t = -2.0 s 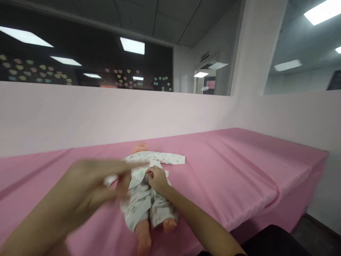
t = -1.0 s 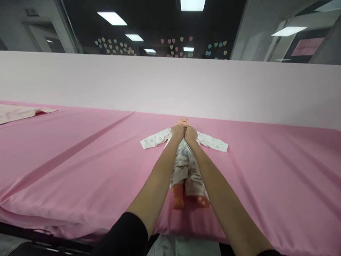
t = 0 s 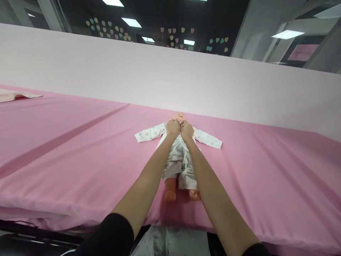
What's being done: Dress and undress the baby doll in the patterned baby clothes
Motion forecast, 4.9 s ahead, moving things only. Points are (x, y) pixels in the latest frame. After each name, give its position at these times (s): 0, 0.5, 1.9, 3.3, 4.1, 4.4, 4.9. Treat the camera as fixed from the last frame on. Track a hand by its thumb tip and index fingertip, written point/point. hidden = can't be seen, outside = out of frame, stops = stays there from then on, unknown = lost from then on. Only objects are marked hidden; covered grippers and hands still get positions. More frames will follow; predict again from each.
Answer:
left hand: (179, 122)/(177, 124) (178, 122)/(178, 124) (179, 123)/(180, 123) (178, 125)/(179, 123) (176, 132)/(178, 129) (180, 134)/(180, 132) (181, 128)/(180, 129)
right hand: (182, 123)/(181, 124) (183, 123)/(183, 124) (183, 125)/(180, 124) (181, 126)/(180, 126) (179, 129)/(180, 126) (183, 129)/(180, 130) (183, 131)/(182, 130)

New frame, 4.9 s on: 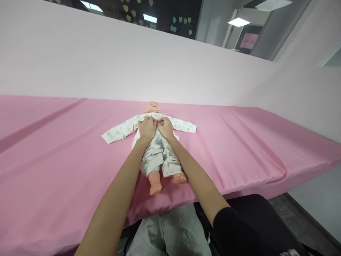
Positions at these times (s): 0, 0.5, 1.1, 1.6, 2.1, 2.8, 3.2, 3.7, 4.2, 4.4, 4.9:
patterned baby shirt: (155, 127) (154, 126) (153, 126) (154, 125) (154, 124) (154, 125) (154, 124) (154, 126) (147, 128) stops
left hand: (156, 120)/(155, 122) (156, 124)/(156, 121) (155, 134)/(156, 129) (158, 133)/(158, 134) (157, 132)/(157, 133) (156, 132)/(157, 134) (154, 133)/(155, 131) (140, 129)/(140, 124) (153, 132)/(151, 124) (154, 134)/(149, 124) (153, 133)/(149, 127)
right hand: (159, 123)/(157, 122) (159, 124)/(156, 123) (160, 128)/(155, 125) (161, 130)/(155, 125) (162, 134)/(154, 128) (161, 132)/(157, 127) (158, 133)/(156, 128) (175, 126)/(175, 120) (158, 130)/(158, 120) (156, 132)/(159, 121) (153, 124)/(159, 122)

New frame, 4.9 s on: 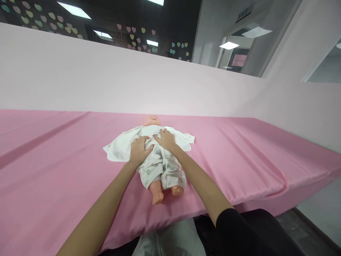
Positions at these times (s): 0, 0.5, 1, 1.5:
patterned baby pants: (161, 164) (159, 170) (158, 173) (166, 181)
left hand: (153, 144)/(150, 139) (156, 152)/(152, 155) (164, 183)/(157, 170) (166, 200)/(160, 178)
right hand: (153, 135)/(159, 133) (162, 155)/(162, 149) (165, 182)/(164, 159) (173, 201)/(173, 172)

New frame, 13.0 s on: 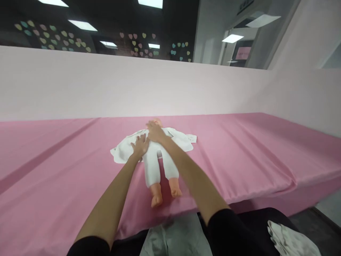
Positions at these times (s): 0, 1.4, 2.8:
left hand: (149, 137)/(147, 134) (121, 151)/(122, 142) (156, 144)/(147, 136)
right hand: (149, 131)/(152, 132) (140, 137)/(136, 132) (173, 138)/(173, 134)

